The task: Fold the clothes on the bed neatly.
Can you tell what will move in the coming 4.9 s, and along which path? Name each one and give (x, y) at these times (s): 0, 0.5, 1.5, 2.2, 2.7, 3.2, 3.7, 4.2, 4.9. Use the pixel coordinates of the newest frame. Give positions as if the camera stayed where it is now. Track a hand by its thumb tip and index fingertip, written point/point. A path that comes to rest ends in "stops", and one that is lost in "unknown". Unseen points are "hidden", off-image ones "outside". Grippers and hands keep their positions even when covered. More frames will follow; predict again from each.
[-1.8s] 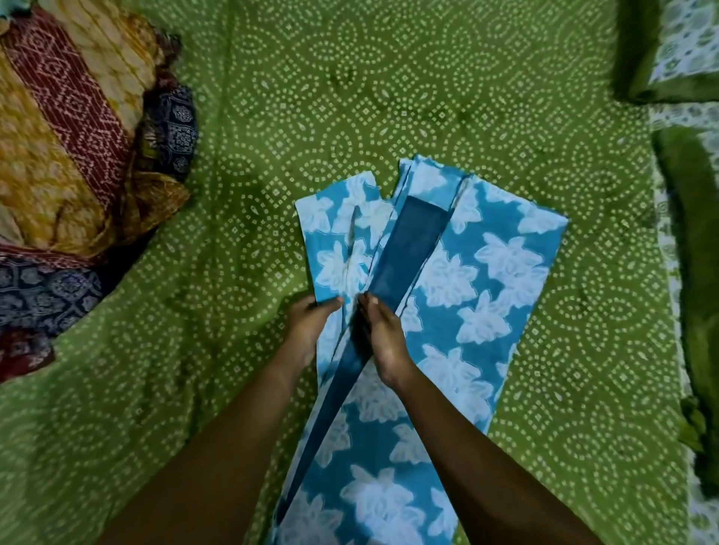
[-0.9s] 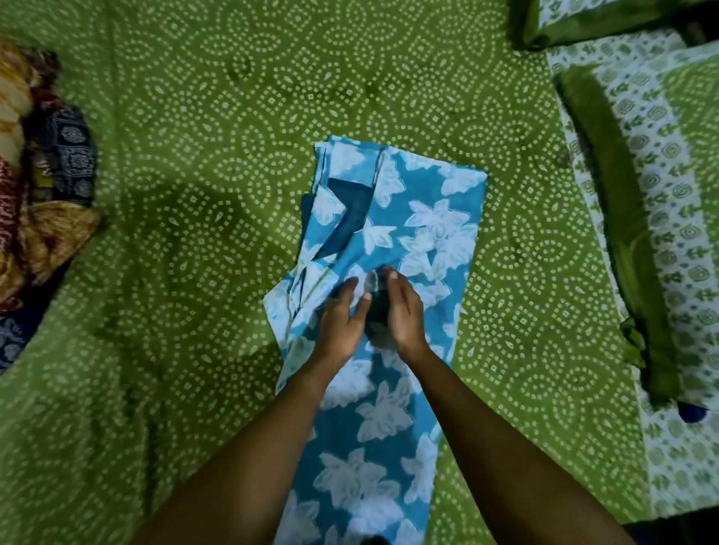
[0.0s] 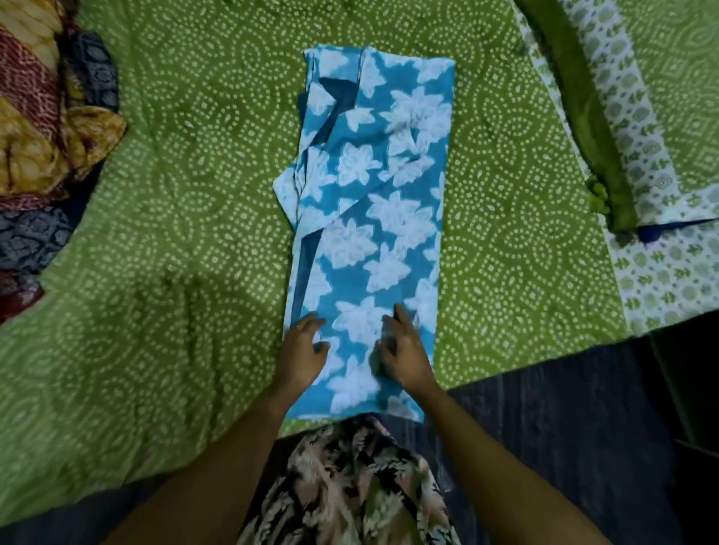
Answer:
blue garment with white flowers: (365, 230) (364, 234) (372, 175) (371, 219) (368, 261) (366, 254) (368, 252) (368, 252) (367, 245)
left hand: (325, 340)/(321, 317) (307, 378)/(303, 364) (352, 295)/(335, 253) (317, 334)/(335, 315) (313, 281)/(331, 255) (337, 370)/(349, 303) (341, 319)/(347, 297) (346, 217)/(355, 203) (345, 266)/(316, 282)
right hand: (381, 345)/(386, 318) (402, 365)/(407, 363) (373, 266)/(385, 241) (401, 340)/(373, 319) (428, 299)/(422, 281) (378, 337)/(391, 293) (405, 322)/(390, 297) (433, 240)/(421, 223) (377, 218)/(379, 190)

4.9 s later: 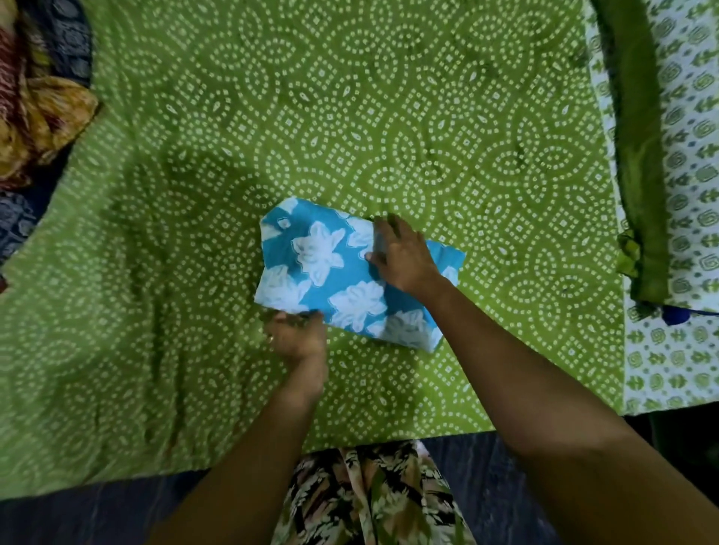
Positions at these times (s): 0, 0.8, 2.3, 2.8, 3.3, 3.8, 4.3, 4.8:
blue garment with white flowers: (357, 275) (445, 254) (386, 227) stops
yellow and maroon patterned garment: (34, 112) (34, 112) (34, 112) (28, 69) (19, 70) (24, 72) outside outside
left hand: (327, 304)/(295, 312) (446, 281)/(440, 260) outside outside outside outside outside outside
right hand: (371, 253)/(380, 218) (504, 271)/(511, 268) outside outside outside outside outside outside

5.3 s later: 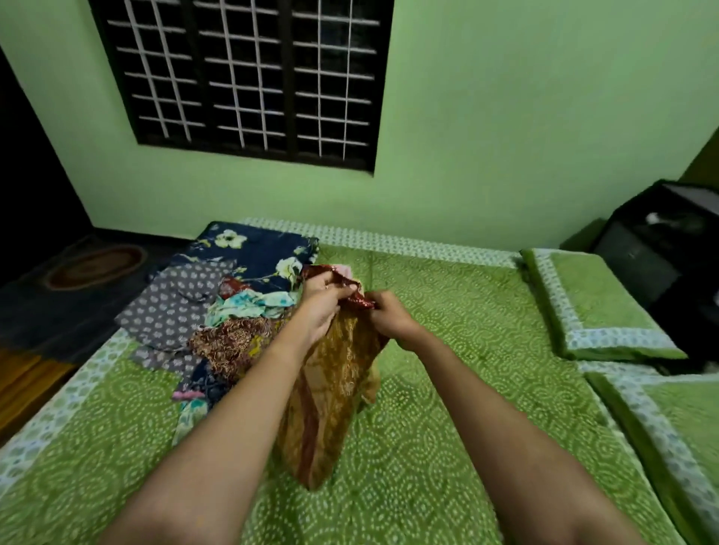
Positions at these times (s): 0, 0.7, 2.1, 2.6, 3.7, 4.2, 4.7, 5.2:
yellow and maroon patterned garment: (331, 371) (356, 354) (348, 361) (335, 344) (346, 342) (354, 317) (366, 324) (366, 325)
left hand: (354, 291)/(353, 271) (371, 252)/(361, 260) (368, 208)/(360, 229) (327, 204)/(327, 229) (377, 192)/(365, 184) (350, 158)/(340, 150) (286, 182)/(288, 187) (314, 226)/(305, 215)
right hand: (368, 314)/(354, 314) (403, 251)/(406, 249) (373, 266)/(378, 248) (393, 208)/(391, 210) (435, 266)/(432, 278) (412, 315)/(414, 342) (448, 254)/(446, 256) (452, 252)/(448, 248)

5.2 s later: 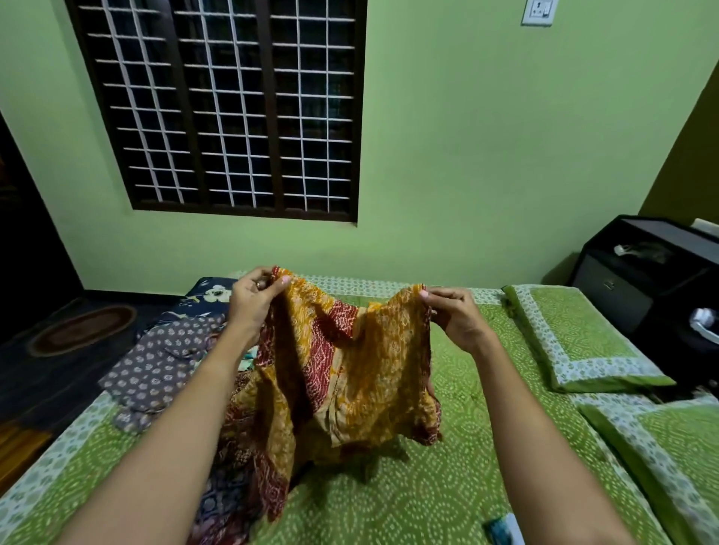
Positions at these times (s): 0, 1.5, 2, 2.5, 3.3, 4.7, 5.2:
yellow and maroon patterned garment: (343, 371) (293, 380) (387, 409) (390, 402) (387, 392) (414, 420) (404, 527)
left hand: (287, 280)/(280, 270) (260, 253)/(263, 248) (365, 321)/(355, 292) (352, 330)/(341, 321) (337, 309)/(341, 290) (359, 464)/(362, 459) outside
right hand: (413, 297)/(411, 293) (349, 350)/(377, 343) (378, 290)/(377, 290) (424, 297)/(435, 298) (465, 313)/(462, 300) (467, 477)/(461, 470) outside

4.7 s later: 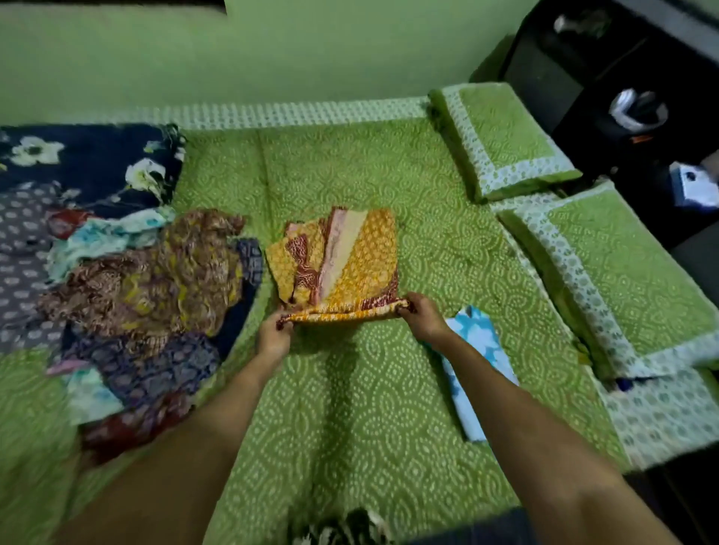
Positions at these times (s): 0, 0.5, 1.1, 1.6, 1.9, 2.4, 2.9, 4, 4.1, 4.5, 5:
yellow and maroon patterned garment: (340, 267) (344, 359) (343, 381) (341, 372) (339, 370) (345, 364) (355, 373) (347, 371) stops
left hand: (286, 325)/(289, 317) (302, 469)/(313, 457) (302, 414)/(301, 407) (282, 362)/(270, 359) (279, 345)/(277, 349) (324, 328)/(321, 329) (401, 395)/(401, 380) (323, 374)/(328, 364) (313, 370)/(317, 361) (282, 348)/(282, 340) (294, 332)/(288, 339)
right hand: (400, 310)/(394, 305) (395, 458)/(391, 447) (338, 397)/(335, 400) (314, 354)/(313, 353) (324, 356)/(321, 355) (359, 350)/(346, 349) (411, 367)/(408, 368) (352, 378)/(351, 376) (345, 367)/(343, 363) (316, 345)/(317, 341) (306, 346)/(309, 334)

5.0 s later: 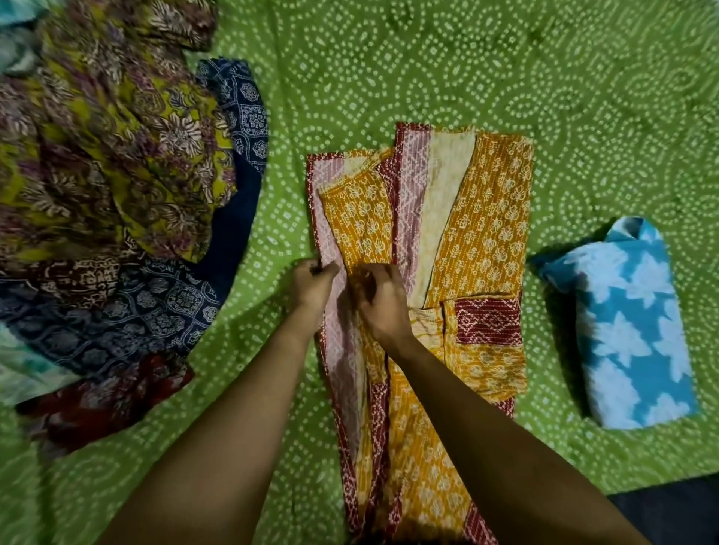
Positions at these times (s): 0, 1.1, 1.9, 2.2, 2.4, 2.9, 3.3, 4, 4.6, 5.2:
yellow and maroon patterned garment: (421, 326) (460, 330) (459, 331) (463, 344) (461, 347) (462, 361) (462, 372) (478, 440) (472, 339) (469, 335)
left hand: (337, 261)/(324, 267) (495, 238)/(480, 227) (448, 419)/(430, 375) (427, 461)/(412, 428) (383, 461)/(368, 449) (400, 494)/(380, 475) (396, 495)/(371, 471) outside (410, 403)/(409, 383) (419, 386)/(386, 361)
right hand: (359, 288)/(361, 264) (495, 316)/(504, 306) (457, 402)/(469, 362) (469, 462)/(477, 416) (485, 467)/(513, 433) (484, 506)/(482, 481) (491, 511)/(485, 494) outside (494, 414)/(489, 401) (509, 410)/(510, 399)

